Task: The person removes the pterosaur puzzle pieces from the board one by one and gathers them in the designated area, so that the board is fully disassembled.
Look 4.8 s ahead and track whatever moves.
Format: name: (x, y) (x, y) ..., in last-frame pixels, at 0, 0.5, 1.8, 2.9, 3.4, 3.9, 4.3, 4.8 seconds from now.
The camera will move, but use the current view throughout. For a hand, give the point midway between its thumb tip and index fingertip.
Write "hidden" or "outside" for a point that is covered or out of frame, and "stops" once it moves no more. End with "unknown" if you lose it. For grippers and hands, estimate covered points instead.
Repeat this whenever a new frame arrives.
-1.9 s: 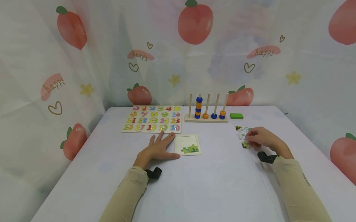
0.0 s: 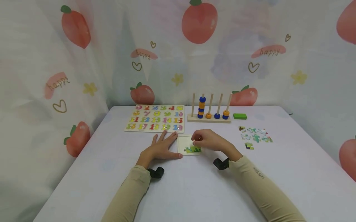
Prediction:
green and blue jigsaw piece: (189, 150) (189, 150) (189, 150) (193, 146) (204, 143) (215, 143) (223, 142) (238, 142)
right hand: (199, 142) (197, 147) (198, 147) (202, 143) (212, 140) (223, 139) (232, 138) (245, 138)

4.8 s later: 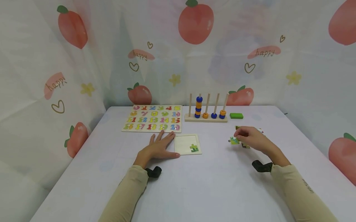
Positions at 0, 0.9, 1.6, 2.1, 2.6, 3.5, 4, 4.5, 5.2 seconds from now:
green and blue jigsaw piece: (234, 141) (255, 143) (257, 147) (257, 147) (257, 146) hidden hidden (259, 147) (259, 147)
right hand: (241, 137) (263, 139) (264, 143) (265, 144) (265, 142) (244, 135) (230, 137) (216, 140) (201, 145)

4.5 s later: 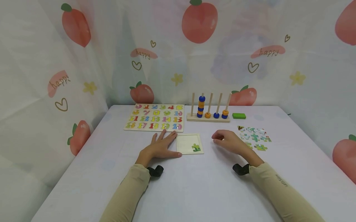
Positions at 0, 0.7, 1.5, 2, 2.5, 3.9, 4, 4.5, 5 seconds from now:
green jigsaw corner piece: (196, 147) (196, 147) (196, 147) (196, 147) (199, 146) (222, 141) (224, 140) (237, 140) hidden
right hand: (218, 140) (203, 145) (200, 147) (202, 144) (204, 142) (227, 137) (229, 136) (243, 135) unknown

